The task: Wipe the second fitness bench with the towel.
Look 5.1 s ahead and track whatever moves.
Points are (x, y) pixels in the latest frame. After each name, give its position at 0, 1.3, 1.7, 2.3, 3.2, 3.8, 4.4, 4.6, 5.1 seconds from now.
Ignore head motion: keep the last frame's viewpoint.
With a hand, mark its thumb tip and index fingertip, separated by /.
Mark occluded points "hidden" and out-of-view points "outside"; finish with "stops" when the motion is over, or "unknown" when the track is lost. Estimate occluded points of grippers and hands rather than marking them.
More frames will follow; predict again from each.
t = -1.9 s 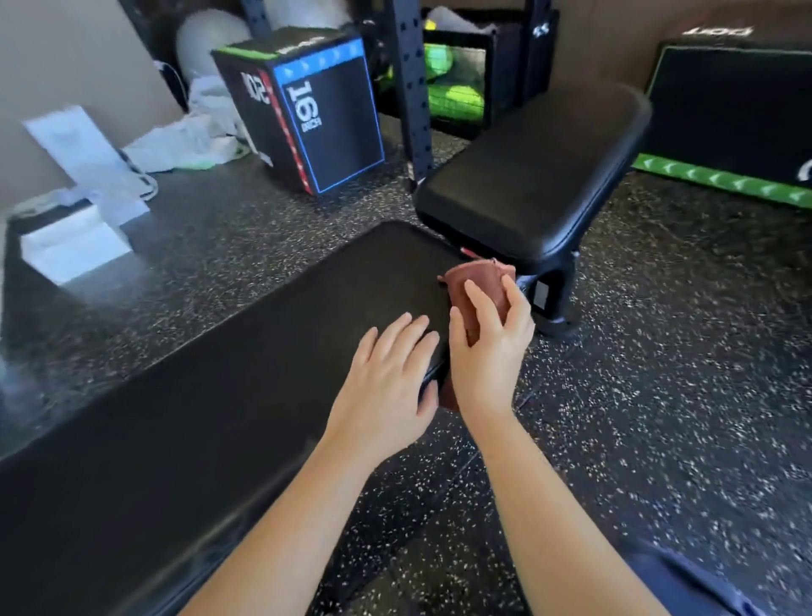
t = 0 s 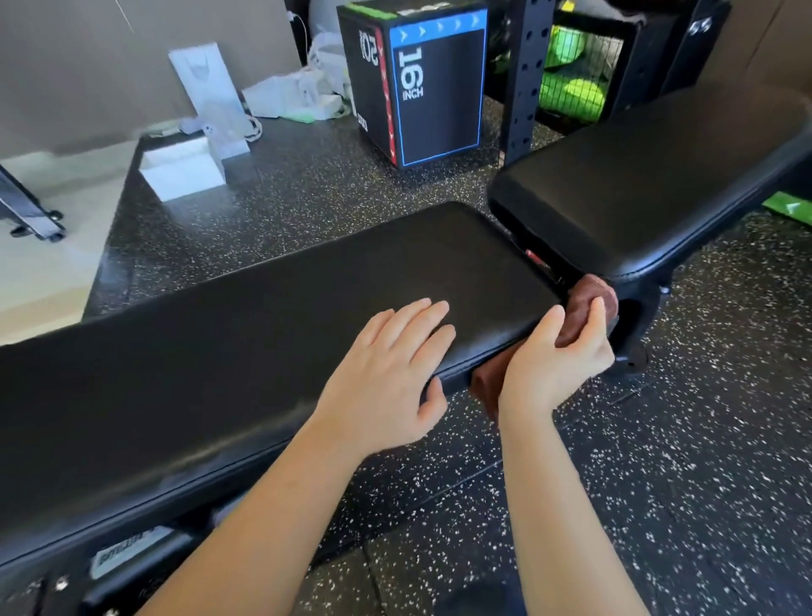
reddish-brown towel: (567, 333) (451, 380) (386, 398) (282, 427) (115, 514) (14, 535) outside outside outside
left hand: (432, 378)/(440, 334) (226, 505)/(261, 447) (236, 493)/(259, 449) (62, 555)/(75, 486) outside outside outside outside outside
right hand: (556, 310)/(592, 293) (449, 353)/(500, 338) unknown

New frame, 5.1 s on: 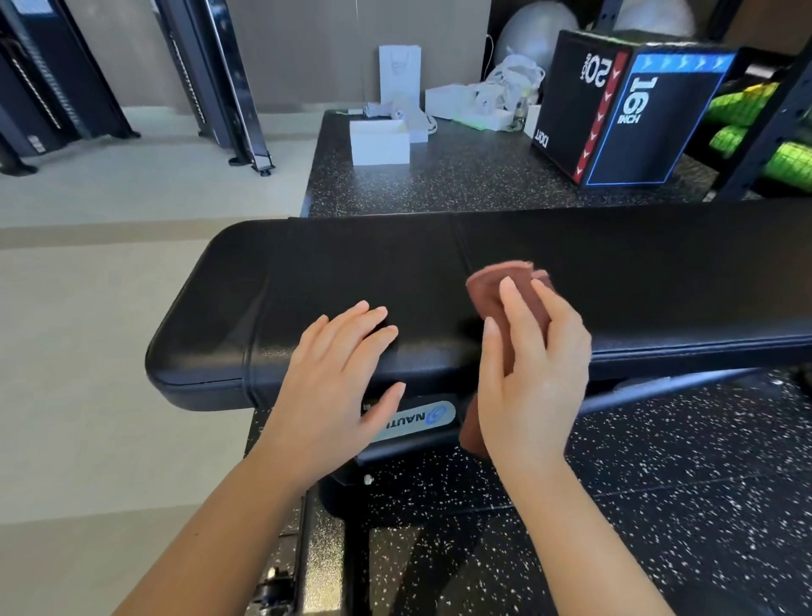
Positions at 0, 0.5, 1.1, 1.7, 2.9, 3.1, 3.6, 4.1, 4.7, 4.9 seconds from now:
reddish-brown towel: (505, 343) (475, 354) (421, 347) (306, 353) (140, 330) (178, 363) (443, 351) (571, 344) hidden hidden
left hand: (396, 382)/(389, 334) (391, 389)/(388, 335) (315, 385)/(303, 332) (207, 396)/(198, 344) (74, 451)/(53, 376) (93, 437)/(98, 357) (372, 395)/(355, 325) (516, 362)/(503, 306) unknown
right hand: (496, 315)/(506, 283) (440, 382)/(445, 307) (388, 375)/(405, 325) (263, 386)/(289, 332) (101, 368)/(108, 340) (173, 392)/(168, 362) (426, 382)/(423, 344) (554, 373)/(548, 333) unknown

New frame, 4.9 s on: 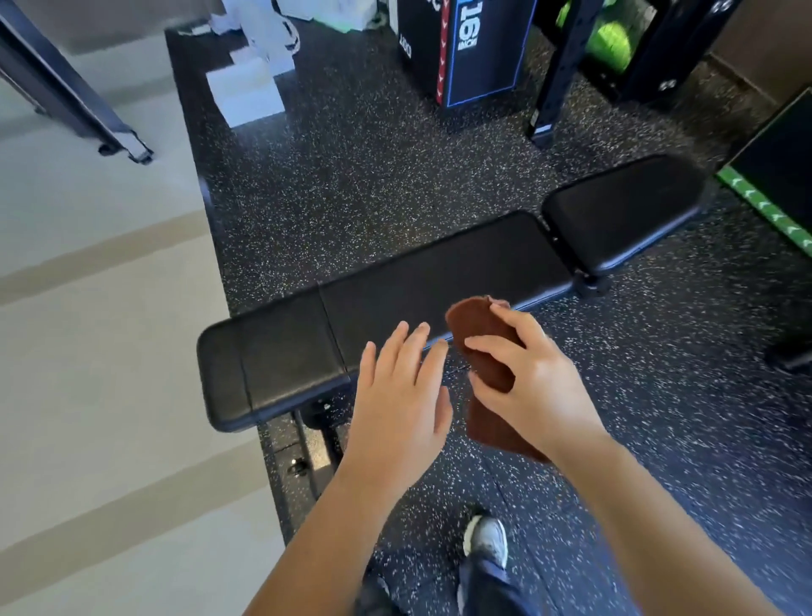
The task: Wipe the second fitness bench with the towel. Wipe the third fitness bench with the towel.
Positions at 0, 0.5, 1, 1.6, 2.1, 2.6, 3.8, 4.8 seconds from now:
reddish-brown towel: (492, 373) (741, 528) hidden hidden hidden hidden outside outside
left hand: (437, 393)/(436, 349) (575, 471)/(611, 406) outside unknown
right hand: (471, 376)/(466, 342) (688, 492)/(705, 440) outside unknown

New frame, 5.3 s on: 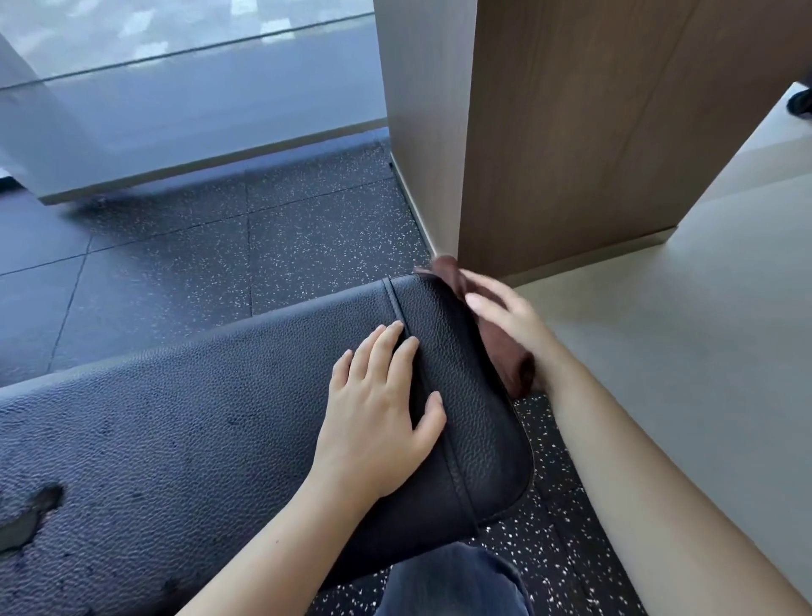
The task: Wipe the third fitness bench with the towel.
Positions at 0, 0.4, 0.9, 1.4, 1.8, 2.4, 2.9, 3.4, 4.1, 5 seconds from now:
reddish-brown towel: (491, 330) (485, 329) (523, 414) (466, 398) (411, 298) (416, 310) (419, 425) (391, 407) (380, 442) (313, 394)
left hand: (436, 391)/(411, 347) (437, 392)/(412, 343) (433, 384)/(414, 335) (375, 415)/(368, 364) (385, 414)/(372, 353) (386, 413)/(370, 352) (326, 497)/(318, 458) (327, 506)/(312, 466) (290, 517)/(278, 483) (240, 553)/(223, 512)
right hand: (464, 304)/(453, 277) (459, 299)/(453, 271) (500, 374)/(497, 337) (441, 372)/(432, 318) (390, 284)/(386, 260) (396, 292)/(391, 270) (394, 410)/(387, 361) (363, 402)/(349, 356) (347, 448)/(336, 399) (288, 389)/(277, 349)

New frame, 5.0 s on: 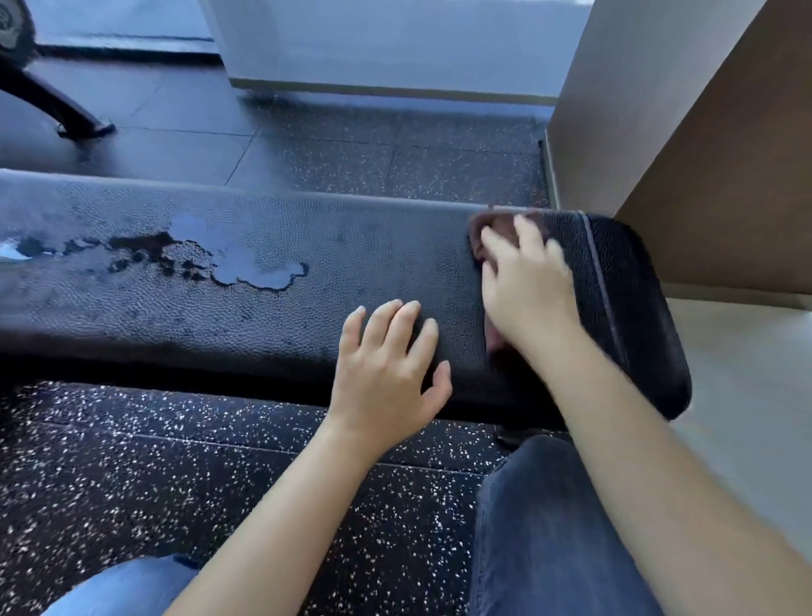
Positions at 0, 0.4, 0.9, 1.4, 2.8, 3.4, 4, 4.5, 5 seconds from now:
reddish-brown towel: (505, 273) (501, 235) (481, 258) (470, 321) (406, 275) (382, 321) (358, 328) (355, 287) (336, 248)
left hand: (435, 356)/(420, 328) (427, 353)/(414, 322) (428, 352)/(415, 321) (425, 355)/(414, 326) (345, 344)/(337, 314) (316, 339)/(316, 309) (276, 331)/(277, 305) (277, 332)/(280, 306) (240, 332)/(248, 306)
right hand: (490, 260)/(487, 227) (488, 202)/(485, 187) (467, 231)/(462, 202) (450, 298)/(447, 260) (381, 261)/(381, 227) (360, 300)/(360, 260) (335, 312)/(335, 272) (336, 270)/(338, 230) (316, 226)/(321, 202)

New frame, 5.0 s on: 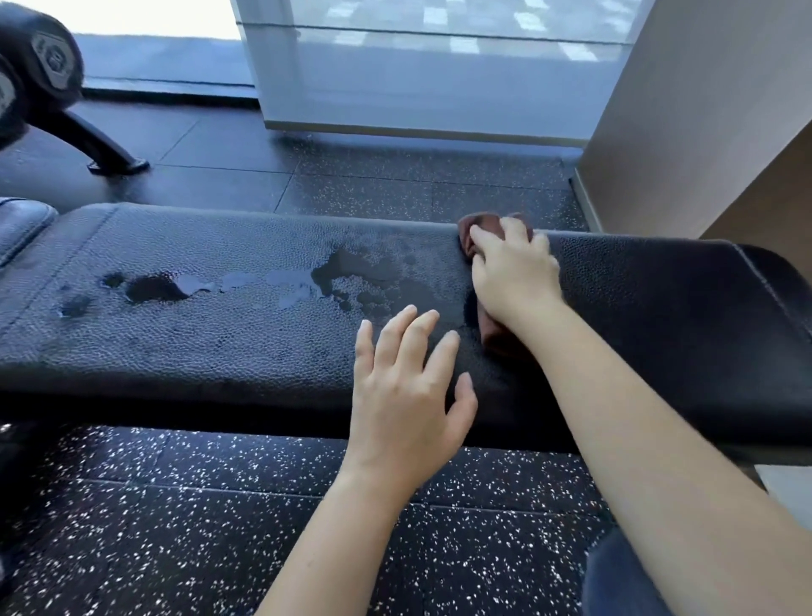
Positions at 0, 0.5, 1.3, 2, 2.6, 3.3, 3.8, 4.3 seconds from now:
reddish-brown towel: (499, 279) (478, 270) (468, 305) (435, 283) (414, 294) (388, 351) (359, 296) (342, 264)
left hand: (456, 371)/(444, 342) (394, 364)/(390, 338) (394, 366)/(381, 339) (392, 370)/(379, 338) (325, 362)/(322, 330) (327, 363)/(322, 334) (290, 371)/(290, 341) (231, 347)/(233, 324)
right hand: (483, 257)/(478, 233) (464, 241)/(460, 220) (431, 282)/(451, 238) (412, 259)/(411, 231) (386, 269)/(392, 242) (357, 344)/(359, 305) (337, 275)/(333, 248) (321, 235)/(324, 218)

